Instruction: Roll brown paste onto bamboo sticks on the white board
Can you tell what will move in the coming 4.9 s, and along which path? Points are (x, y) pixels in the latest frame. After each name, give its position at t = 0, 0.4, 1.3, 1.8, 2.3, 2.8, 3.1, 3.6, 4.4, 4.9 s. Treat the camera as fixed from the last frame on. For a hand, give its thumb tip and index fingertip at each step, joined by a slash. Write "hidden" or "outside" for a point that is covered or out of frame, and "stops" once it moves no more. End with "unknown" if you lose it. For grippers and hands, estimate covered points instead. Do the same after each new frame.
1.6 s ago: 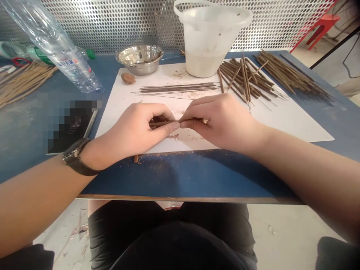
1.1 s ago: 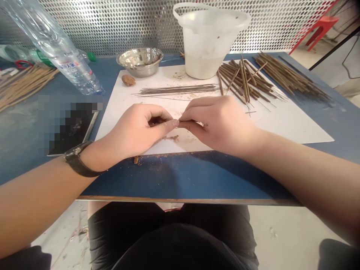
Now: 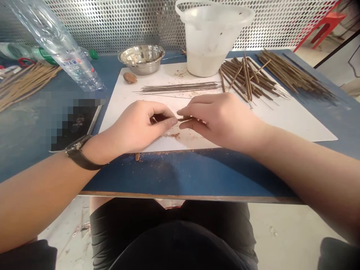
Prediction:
paste-coated bamboo stick: (179, 120) (179, 121) (182, 123) (175, 125) (175, 122) (176, 136) (175, 125) (177, 134) hidden hidden
left hand: (179, 121)/(174, 127) (177, 126)/(177, 127) (165, 125)/(163, 125) (198, 144)/(190, 118) (198, 144)/(191, 110) (209, 171)/(193, 130) (204, 147)/(205, 121) (213, 167)/(205, 133) (193, 114)/(180, 92) (188, 101)/(180, 81)
right hand: (183, 120)/(179, 124) (183, 119)/(179, 128) (209, 80)/(213, 100) (191, 132)/(185, 124) (177, 138)/(172, 117) (192, 164)/(198, 125) (193, 140)/(192, 121) (208, 154)/(197, 126) (183, 106)/(196, 89) (180, 94)/(192, 80)

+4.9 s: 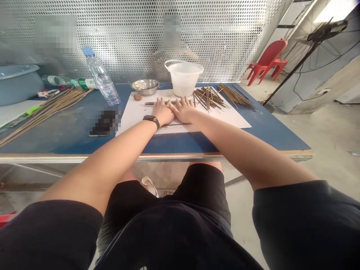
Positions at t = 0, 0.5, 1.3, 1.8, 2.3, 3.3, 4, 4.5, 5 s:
left hand: (174, 110)/(169, 99) (168, 122)/(164, 111) (167, 113)/(161, 102) unknown
right hand: (169, 106)/(177, 99) (160, 116)/(172, 108) (158, 111)/(163, 101) (160, 114)/(168, 104) (160, 105)/(165, 96) (159, 115)/(168, 107) (159, 116)/(170, 108) (201, 91)/(197, 93) (185, 100)/(185, 107)

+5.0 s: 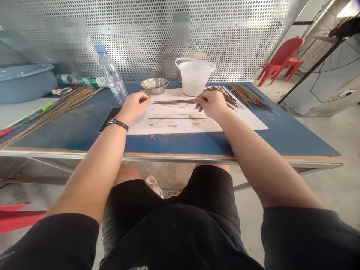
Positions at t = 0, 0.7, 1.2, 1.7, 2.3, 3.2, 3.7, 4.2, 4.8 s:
paste-coated bamboo stick: (177, 119) (177, 121) (176, 120) (176, 121) (163, 118) (164, 115) (168, 115) (172, 117) hidden
left hand: (149, 101)/(148, 104) (150, 104)/(149, 106) (152, 105)/(150, 106) (154, 108)/(153, 109) (159, 121)/(159, 119) (163, 116)/(160, 119) (160, 114)/(157, 116) (150, 112)/(149, 113) (153, 111)/(152, 112)
right hand: (196, 98)/(195, 106) (170, 131)/(180, 120) (170, 131)/(178, 117) (165, 128)/(168, 117) (164, 120)/(163, 120) (165, 116)/(164, 119) (165, 115)/(165, 117) (167, 115)/(170, 118) (160, 110)/(164, 103)

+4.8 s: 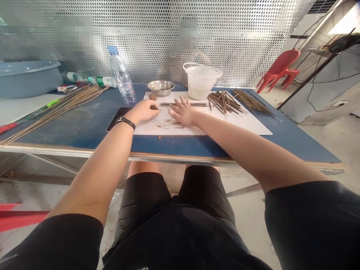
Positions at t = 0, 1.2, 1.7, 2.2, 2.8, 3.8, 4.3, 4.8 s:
paste-coated bamboo stick: hidden (186, 124) (187, 125) (193, 125) (193, 125) (193, 124) (182, 46) (191, 84)
left hand: (159, 112)/(158, 113) (160, 113)/(158, 114) (160, 114)/(158, 115) (159, 114)/(157, 114) (162, 119)/(158, 118) (171, 131)/(166, 136) (180, 98)/(175, 105) (199, 91)/(193, 100)
right hand: (167, 112)/(169, 105) (174, 113)/(175, 105) (173, 109)/(174, 103) (205, 85)/(203, 92) (220, 99)/(222, 106) (243, 65)/(239, 86) (227, 79)/(229, 93) (189, 105)/(193, 107)

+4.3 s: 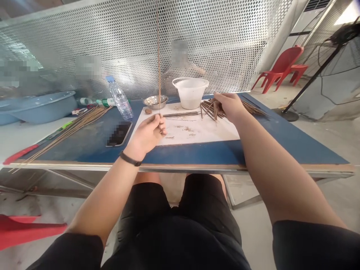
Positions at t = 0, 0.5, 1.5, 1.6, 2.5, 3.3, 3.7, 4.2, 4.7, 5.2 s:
paste-coated bamboo stick: (159, 71) (178, 97) (232, 85) (231, 84) hidden hidden hidden hidden hidden hidden
lump of brown paste: (148, 111) (148, 111) (148, 111) (148, 111) (148, 111) (150, 108) (150, 104) (155, 109) (166, 113) (165, 114)
left hand: (164, 112)/(160, 119) (185, 103)/(181, 112) (173, 104)/(170, 101) (172, 105)/(169, 102) (181, 115)/(178, 114) (152, 116)/(153, 112) (153, 112)/(154, 106) (164, 113)/(165, 111) (166, 111)/(164, 111) (166, 113)/(168, 115)
right hand: (211, 90)/(215, 101) (178, 116)/(181, 118) (222, 99)/(220, 101) (221, 104)/(220, 105) (213, 111)/(214, 115) (203, 105)/(199, 108) (199, 106)/(201, 112) (161, 115)/(161, 112) (165, 116)/(167, 117) (166, 116)/(167, 120)

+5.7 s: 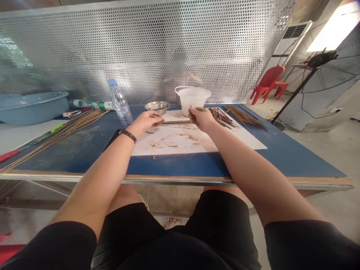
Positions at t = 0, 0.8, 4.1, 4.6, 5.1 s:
lump of brown paste: (159, 118) (167, 122) (148, 123) stops
small piece of brown paste: (190, 113) (175, 121) (181, 117) (184, 120) (189, 118)
left hand: (166, 119)/(162, 119) (172, 120)/(170, 121) (170, 97)/(187, 105) (186, 109)/(191, 119) (188, 122)/(189, 125)
right hand: (184, 103)/(191, 112) (168, 124)/(169, 124) (178, 101)/(176, 86) (177, 98)/(184, 75) (187, 119)/(187, 122)

